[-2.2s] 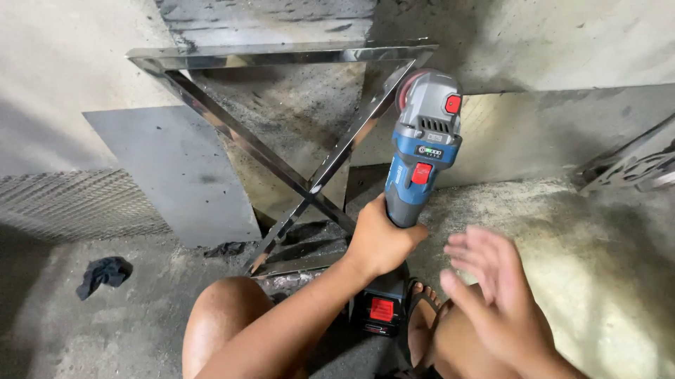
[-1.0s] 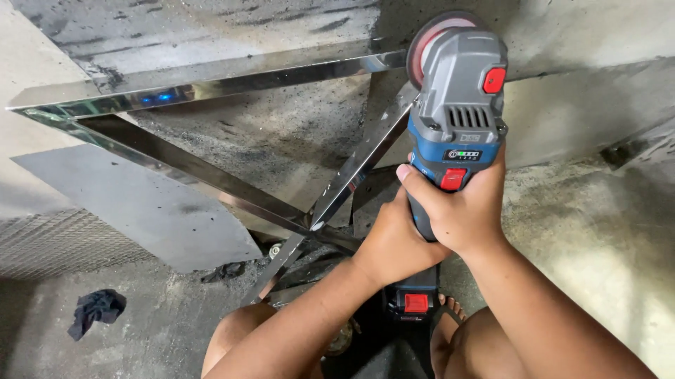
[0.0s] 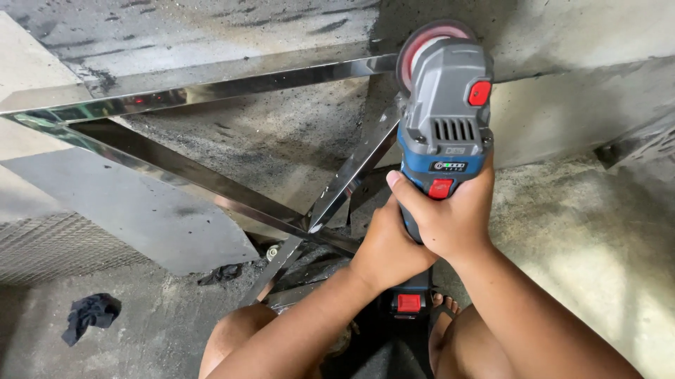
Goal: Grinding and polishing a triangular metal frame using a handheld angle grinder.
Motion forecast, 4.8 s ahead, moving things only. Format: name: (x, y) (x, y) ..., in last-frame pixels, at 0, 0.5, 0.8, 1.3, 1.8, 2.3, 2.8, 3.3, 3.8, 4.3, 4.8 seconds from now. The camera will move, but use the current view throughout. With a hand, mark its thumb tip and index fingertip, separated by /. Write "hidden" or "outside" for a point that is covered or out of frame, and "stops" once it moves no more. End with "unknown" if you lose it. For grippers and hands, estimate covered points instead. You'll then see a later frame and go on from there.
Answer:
blue and gray cordless angle grinder: (439, 189) (444, 186) (436, 195) (433, 194) (442, 189) (432, 198) (428, 196) (438, 193) (433, 201) (427, 200) (437, 203)
left hand: (449, 235)/(427, 207) (446, 235)/(424, 204) (444, 239)/(424, 212) (445, 240)/(422, 211) (441, 243)/(422, 212) (437, 245)/(420, 221) (439, 234)/(421, 213) (438, 240)/(421, 216) (440, 242)/(424, 221) (438, 237)/(421, 214) (447, 243)/(430, 219)
right hand: (404, 174)/(450, 134) (412, 163)/(438, 138) (397, 180)/(442, 141) (395, 178)/(438, 139) (408, 172)/(446, 136) (395, 182)/(443, 142) (391, 182)/(437, 136) (407, 177)/(456, 136) (399, 186)/(445, 146) (389, 185)/(434, 141) (406, 192)/(450, 153)

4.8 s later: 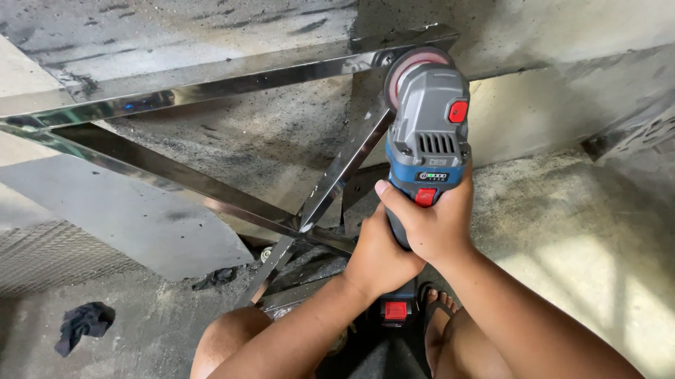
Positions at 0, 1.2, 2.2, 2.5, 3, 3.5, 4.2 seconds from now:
blue and gray cordless angle grinder: (423, 197) (439, 180) (437, 182) (441, 183) (452, 179) (440, 179) (435, 183)
left hand: (433, 235)/(417, 213) (432, 223)/(419, 198) (440, 224)/(421, 200) (438, 226)/(420, 199) stops
right hand: (393, 186)/(434, 147) (406, 162)/(448, 128) (401, 166)/(443, 126) (403, 162)/(444, 127) (418, 147)/(448, 122) (404, 151)/(444, 120) (395, 162)/(435, 127)

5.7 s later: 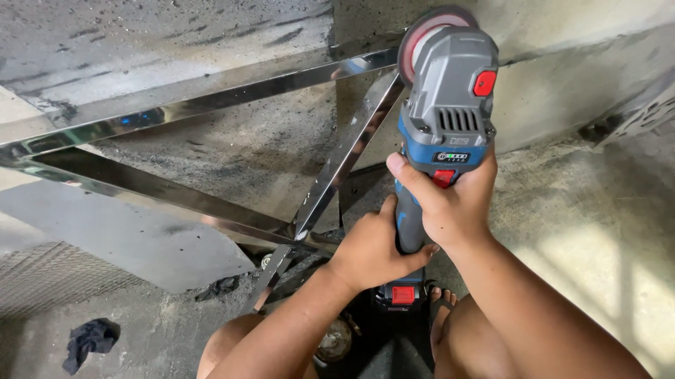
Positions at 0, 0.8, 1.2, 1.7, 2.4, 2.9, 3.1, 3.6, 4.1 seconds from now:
blue and gray cordless angle grinder: (441, 179) (421, 188) (428, 184) (418, 192) (421, 189) (431, 184) stops
right hand: (398, 152)/(433, 120) (377, 173)/(415, 127) (388, 167)/(426, 130) (380, 179)/(412, 132) (380, 173)/(420, 135) (384, 169)/(413, 139) (390, 163)/(417, 137) (388, 165)/(414, 138) (390, 167)/(419, 136)

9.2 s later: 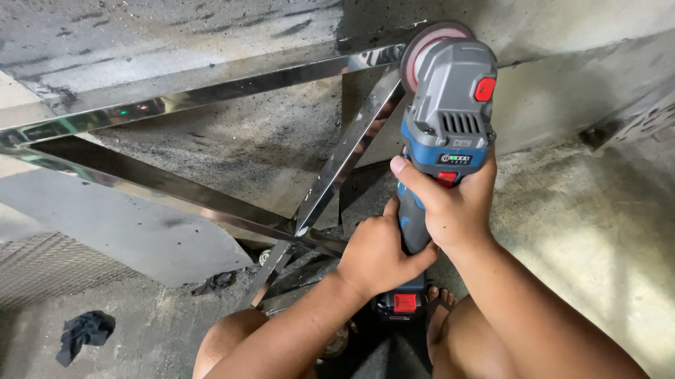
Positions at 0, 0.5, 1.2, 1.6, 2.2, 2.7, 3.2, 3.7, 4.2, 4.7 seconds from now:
blue and gray cordless angle grinder: (443, 180) (437, 187) (423, 194) (435, 193) (411, 198) (404, 200) (416, 195) (410, 201) (409, 201) (424, 196)
left hand: (433, 247)/(395, 205) (439, 247)/(400, 213) (439, 247)/(394, 213) (443, 251)/(402, 216) (433, 250)/(388, 220) (424, 254)/(376, 220) (428, 249)/(384, 216) (431, 256)/(384, 220) (433, 257)/(385, 221) (431, 256)/(400, 237)
right hand: (399, 160)/(438, 130) (391, 170)/(425, 134) (379, 182)/(420, 126) (392, 179)/(432, 131) (369, 187)/(410, 130) (361, 189)/(400, 131) (375, 179)/(416, 137) (366, 191)/(407, 136) (366, 191)/(405, 136) (379, 180)/(415, 144)

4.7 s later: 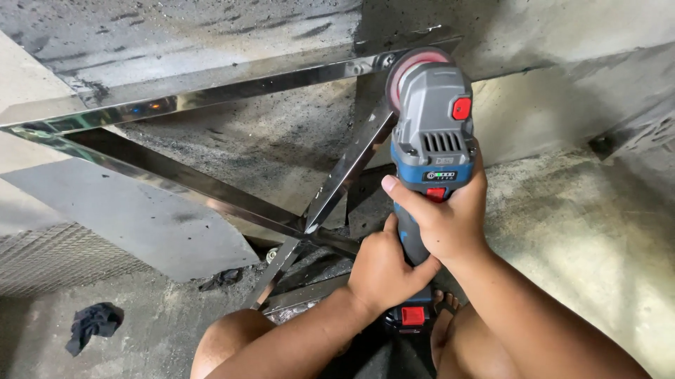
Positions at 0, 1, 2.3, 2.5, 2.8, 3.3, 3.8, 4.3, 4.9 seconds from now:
blue and gray cordless angle grinder: (433, 195) (454, 182) (456, 176) (451, 178) (444, 184) (438, 187) (420, 193) (426, 193) (412, 196)
left hand: (439, 255)/(408, 236) (441, 244)/(402, 222) (445, 238)/(408, 220) (444, 240)/(408, 224) (445, 244)/(414, 223) (446, 242)/(411, 222) (439, 248)/(406, 220) (441, 251)/(410, 227) (434, 254)/(398, 224)
right hand: (390, 178)/(427, 143) (410, 156)/(434, 148) (414, 149)/(438, 139) (408, 155)/(429, 141) (400, 165)/(426, 138) (396, 167)/(434, 133) (378, 182)/(422, 126) (383, 176)/(424, 134) (367, 187)/(407, 134)

